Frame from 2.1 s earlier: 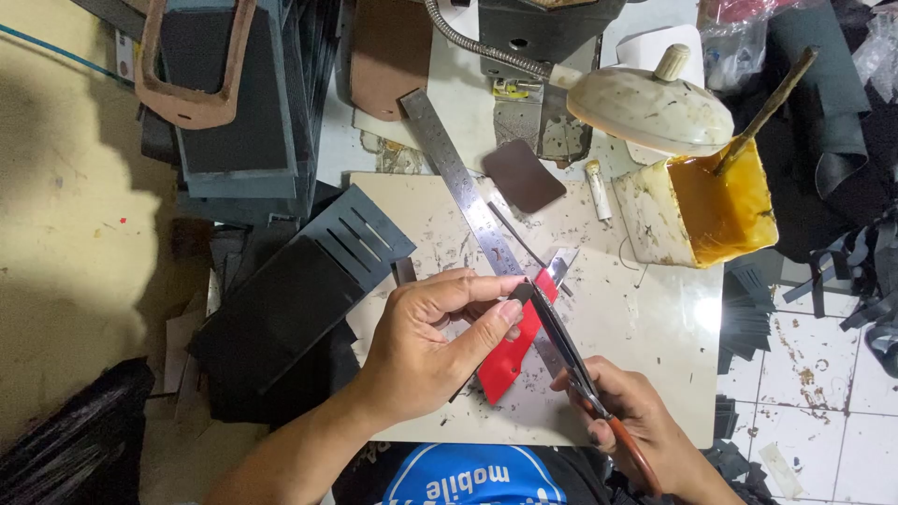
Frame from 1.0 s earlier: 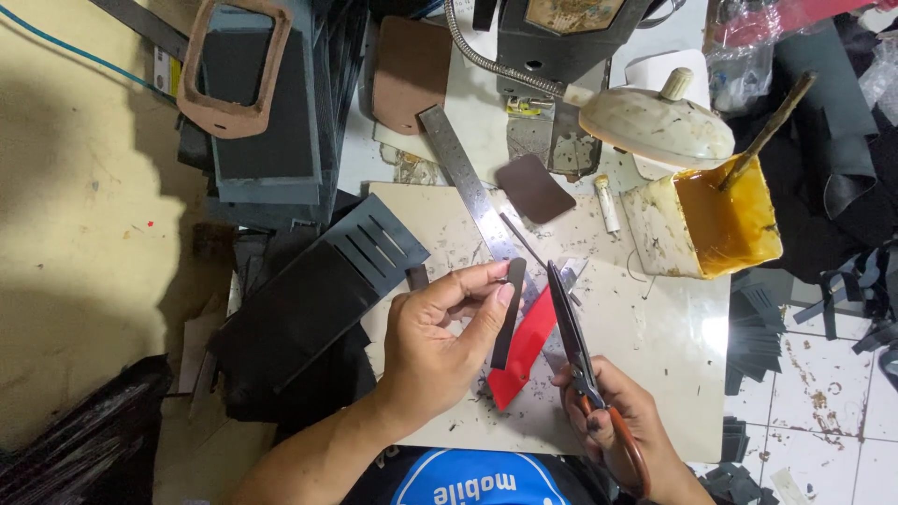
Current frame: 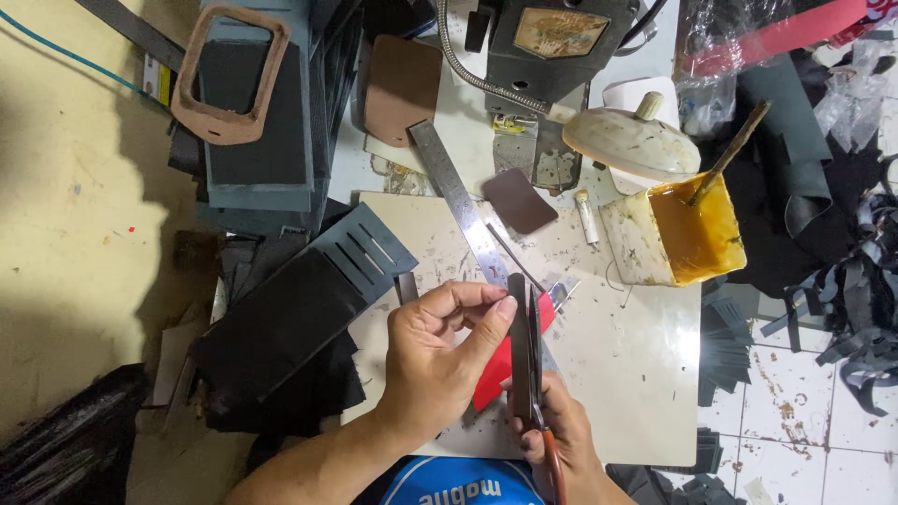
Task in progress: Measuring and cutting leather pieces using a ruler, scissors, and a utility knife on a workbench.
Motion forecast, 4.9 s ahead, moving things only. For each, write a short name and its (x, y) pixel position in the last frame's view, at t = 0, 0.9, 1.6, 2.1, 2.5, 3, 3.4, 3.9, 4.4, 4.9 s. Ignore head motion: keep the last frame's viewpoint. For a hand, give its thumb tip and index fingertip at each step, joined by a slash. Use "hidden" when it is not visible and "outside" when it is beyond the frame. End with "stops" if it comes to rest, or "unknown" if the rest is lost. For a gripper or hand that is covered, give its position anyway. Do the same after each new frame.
scissors with brown handles: (537, 400) (564, 390) (602, 333) (622, 344) stops
narrow leather strip with rounded tip: (521, 344) (500, 333) (468, 314) (504, 258) (498, 246) (499, 253) (492, 283) (500, 309) (506, 312) (511, 307)
brown leather panel with slot: (401, 90) (401, 90) (401, 90) (401, 90) (402, 62) (379, 54) (465, 216) (468, 299) (483, 316) (510, 317)
left hand: (509, 307)/(508, 301) (496, 308)/(498, 297) (479, 287)/(474, 280) (411, 152)/(411, 129) (405, 128)/(371, 94) (401, 104)/(346, 31) (447, 223)/(401, 164) (481, 290)/(484, 265) (485, 285)/(488, 269) (488, 289)/(494, 287)
right hand: (527, 432)/(505, 389) (554, 414)/(538, 384) (597, 352)/(611, 318) (497, 264)/(492, 258) (510, 256)/(487, 245) (495, 262)/(489, 250) (496, 303)/(487, 297) (521, 307)/(519, 298) (510, 295)/(498, 312) (518, 298)/(511, 313)

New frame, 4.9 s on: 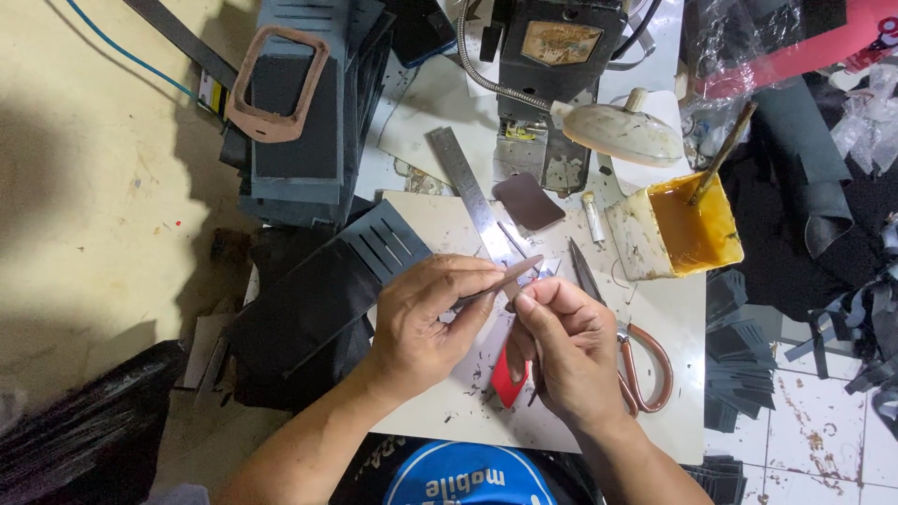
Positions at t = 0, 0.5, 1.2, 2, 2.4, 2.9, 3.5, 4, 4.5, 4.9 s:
narrow leather strip with rounded tip: (516, 306) (515, 308) (509, 300) (502, 315) (522, 349) (521, 366) (516, 361) (520, 341) (507, 329) (510, 321)
brown leather panel with slot: (502, 281) (514, 272) (509, 269) (505, 302) (522, 317) (502, 356) (499, 357) (505, 352) (489, 339) (498, 330)
left hand: (494, 284)/(498, 280) (490, 293)/(498, 287) (485, 298)/(500, 295) (485, 303)/(484, 313) (493, 316)/(487, 320) (484, 304)/(469, 315) (481, 294)/(470, 304) (467, 265)/(479, 274) (492, 265)/(495, 283) (494, 259)/(496, 278)
right hand: (523, 297)/(516, 312) (515, 301)/(509, 318) (516, 303)/(514, 318) (500, 321)/(499, 324) (514, 325)/(507, 314) (529, 333)/(516, 335) (525, 331)/(515, 333) (524, 319)/(519, 315) (511, 305)/(505, 294) (515, 299)/(509, 293)

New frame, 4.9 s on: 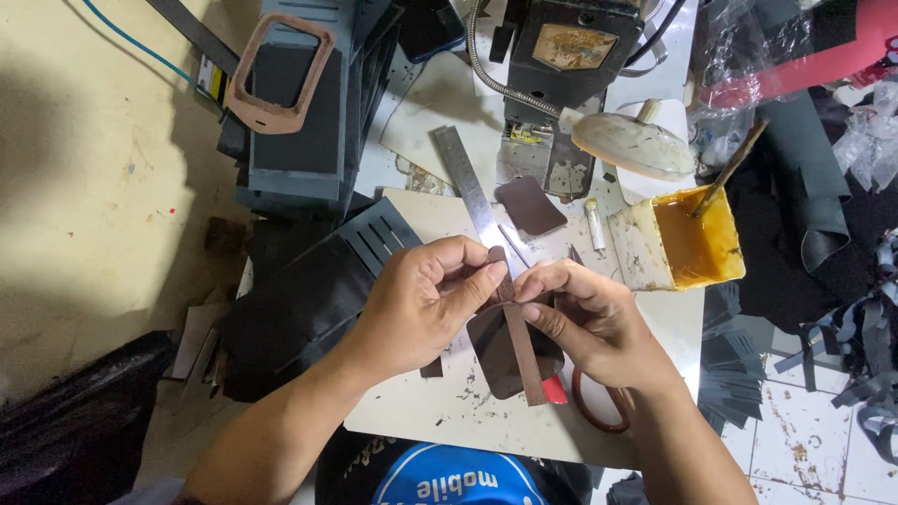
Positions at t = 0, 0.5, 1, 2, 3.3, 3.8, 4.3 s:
narrow leather strip with rounded tip: (518, 331) (517, 281) (540, 260) (535, 331) (548, 354) (544, 355) (539, 352)
brown leather panel with slot: (511, 348) (508, 297) (519, 283) (549, 302) (566, 320) (562, 324) (564, 328)
small dark leather loop: hidden hidden hidden (589, 270) (564, 299) (573, 292) (556, 290)
left hand: (504, 268)/(505, 286) (500, 246)/(510, 255) (550, 297)/(546, 245) (541, 280)/(547, 277) (560, 317)/(558, 315) (573, 311)/(560, 320) (556, 298)/(537, 323)
right hand: (523, 308)/(518, 302) (527, 320)/(531, 305) (551, 284)/(559, 275) (580, 284)/(574, 253) (574, 297)/(571, 292) (556, 315)/(560, 292) (551, 300)/(546, 298)

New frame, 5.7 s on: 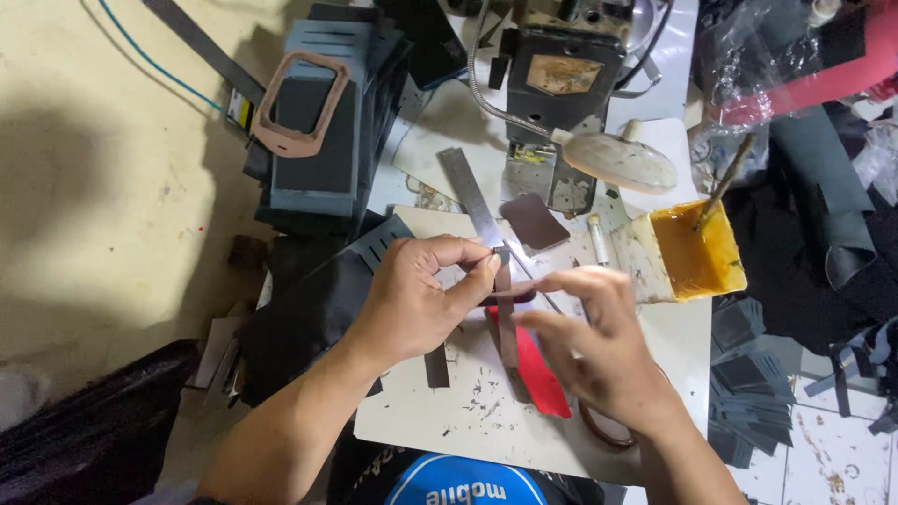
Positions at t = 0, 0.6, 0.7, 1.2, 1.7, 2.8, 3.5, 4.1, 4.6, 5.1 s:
narrow leather strip with rounded tip: (505, 309) (513, 298) (519, 302) (524, 302) (533, 298) (519, 301) (546, 285) (562, 291) stops
brown leather panel with slot: (514, 295) (494, 298) (497, 299) (501, 302) (512, 300) (491, 356) (503, 372) (495, 314) (518, 306) (520, 303)
small dark leather loop: (501, 252) (513, 274) (518, 275) (525, 276) (521, 273) (516, 276) hidden hidden hidden hidden
left hand: (495, 263)/(492, 281) (506, 278)/(492, 302) (511, 284)/(500, 303) (517, 293)/(517, 302) (513, 285)/(510, 296) (504, 291)/(500, 305) (517, 304)/(510, 318) (523, 311)/(518, 300) stops
right hand: (544, 325)/(519, 318) (527, 312)/(532, 310) (528, 307)/(531, 305) (527, 300)/(532, 296) (540, 294)/(544, 295) (537, 314)/(535, 318) (531, 306)/(551, 296) (546, 300)/(549, 291) stops

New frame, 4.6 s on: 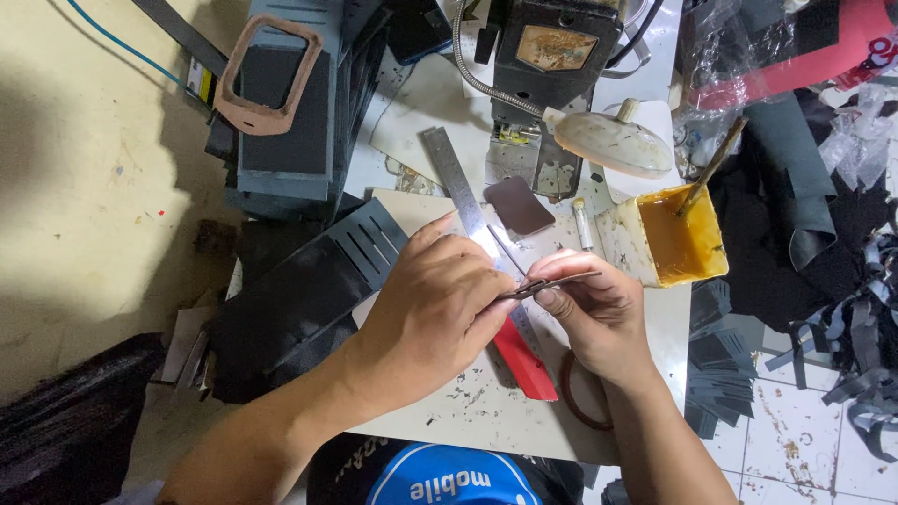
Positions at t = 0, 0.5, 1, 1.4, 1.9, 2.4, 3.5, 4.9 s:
brown leather panel with slot: (511, 296) (512, 293) (514, 293) (519, 292) (520, 296) (520, 297) (507, 303) (492, 303)

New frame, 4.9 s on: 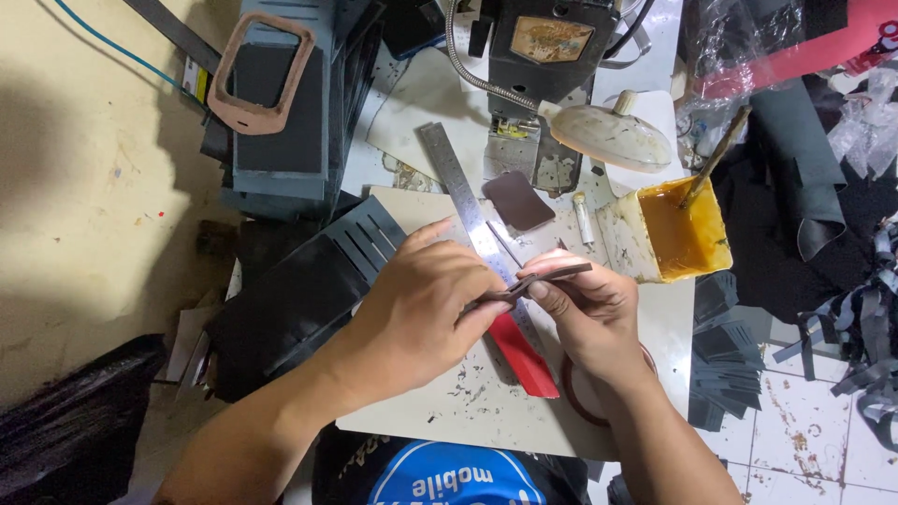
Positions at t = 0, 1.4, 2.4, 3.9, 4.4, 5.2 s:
narrow leather strip with rounded tip: (547, 275) (535, 259) (502, 347) (550, 302) (551, 302) (543, 292)
brown leather panel with slot: (491, 300) (514, 287) (487, 305) (486, 312) (489, 306) (493, 306)
left hand: (508, 309)/(496, 301) (498, 289)/(506, 279) (494, 308)/(507, 299) (529, 313)/(520, 294) (527, 301)/(521, 294) (514, 299)/(513, 296)
right hand: (533, 288)/(526, 280) (529, 308)/(534, 289) (546, 293)/(530, 281) (547, 282)/(544, 283) (552, 293)/(551, 288) (546, 312)/(539, 286)

